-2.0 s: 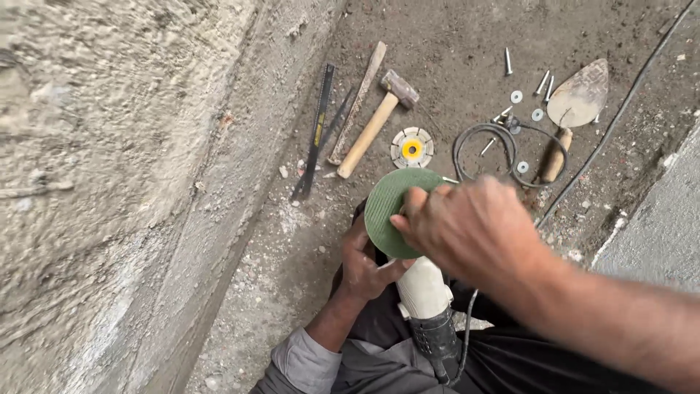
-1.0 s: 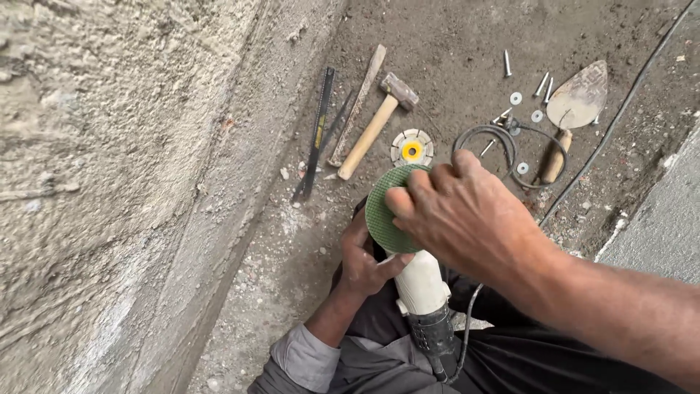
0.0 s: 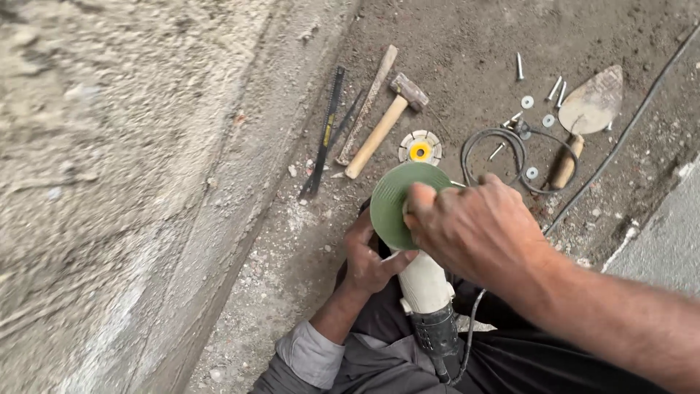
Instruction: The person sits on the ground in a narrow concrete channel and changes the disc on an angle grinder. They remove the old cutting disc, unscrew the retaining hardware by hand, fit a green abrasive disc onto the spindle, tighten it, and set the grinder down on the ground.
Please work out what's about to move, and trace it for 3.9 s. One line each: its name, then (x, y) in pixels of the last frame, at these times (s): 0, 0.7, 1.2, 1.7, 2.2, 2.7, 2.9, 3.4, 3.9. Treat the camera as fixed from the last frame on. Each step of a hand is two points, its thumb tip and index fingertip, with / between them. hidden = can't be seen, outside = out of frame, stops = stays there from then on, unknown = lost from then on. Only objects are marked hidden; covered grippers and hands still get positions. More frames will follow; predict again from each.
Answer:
green abrasive disc: (411, 206) (419, 207) (417, 208) (422, 211) (421, 215) (422, 214) (420, 211) (418, 211) (425, 215)
round metal lock nut: (416, 208) (420, 210) (420, 208) (426, 211) (425, 218) (423, 216) (423, 215) (419, 215) (427, 216)
left hand: (414, 250)/(400, 203) (415, 254)/(405, 205) (416, 254)/(405, 206) (420, 257)/(408, 208) (420, 257)/(408, 207) (420, 256)/(406, 204) (419, 256)/(408, 205) (416, 258)/(404, 210) (418, 261)/(414, 209)
right hand: (415, 225)/(445, 215) (426, 231)/(442, 197) (415, 218)/(452, 203) (421, 223)/(454, 200) (436, 235)/(465, 211) (445, 229)/(465, 203) (438, 231)/(454, 202) (426, 235)/(456, 209) (442, 187)/(447, 205)

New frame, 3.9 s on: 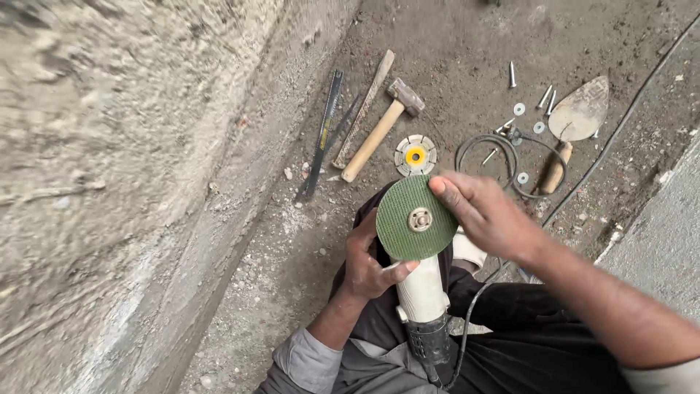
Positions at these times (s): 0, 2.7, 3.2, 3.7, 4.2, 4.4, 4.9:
white and black angle grinder: (422, 292) (404, 235) (423, 301) (428, 309) (416, 312) (417, 307) (415, 289)
green abrasive disc: (418, 218) (411, 202) (424, 228) (429, 232) (422, 240) (420, 233) (414, 221)
round metal lock nut: (420, 219) (413, 203) (425, 228) (430, 233) (422, 240) (420, 233) (415, 221)
left hand: (411, 263)/(406, 211) (384, 203)/(396, 201) (391, 207)/(413, 219) (393, 208)/(427, 194) (391, 209)/(415, 207) (387, 208)/(396, 188) (388, 202)/(414, 201)
right hand: (435, 189)/(439, 208) (449, 184)/(424, 178) (466, 213)/(437, 219) (470, 222)/(443, 230) (466, 238)/(437, 247) (464, 230)/(443, 249) (403, 303)/(429, 272)

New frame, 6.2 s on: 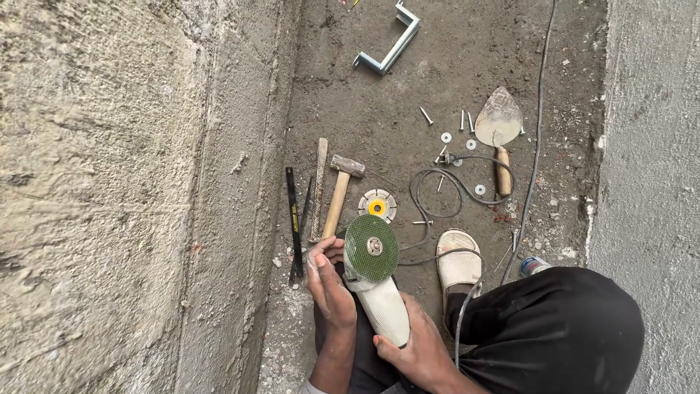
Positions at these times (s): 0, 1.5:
white and black angle grinder: (385, 310) (421, 130)
green abrasive disc: (372, 247) (398, 108)
round metal lock nut: (374, 246) (398, 108)
right hand: (378, 342)/(392, 292) (427, 159)/(438, 136)

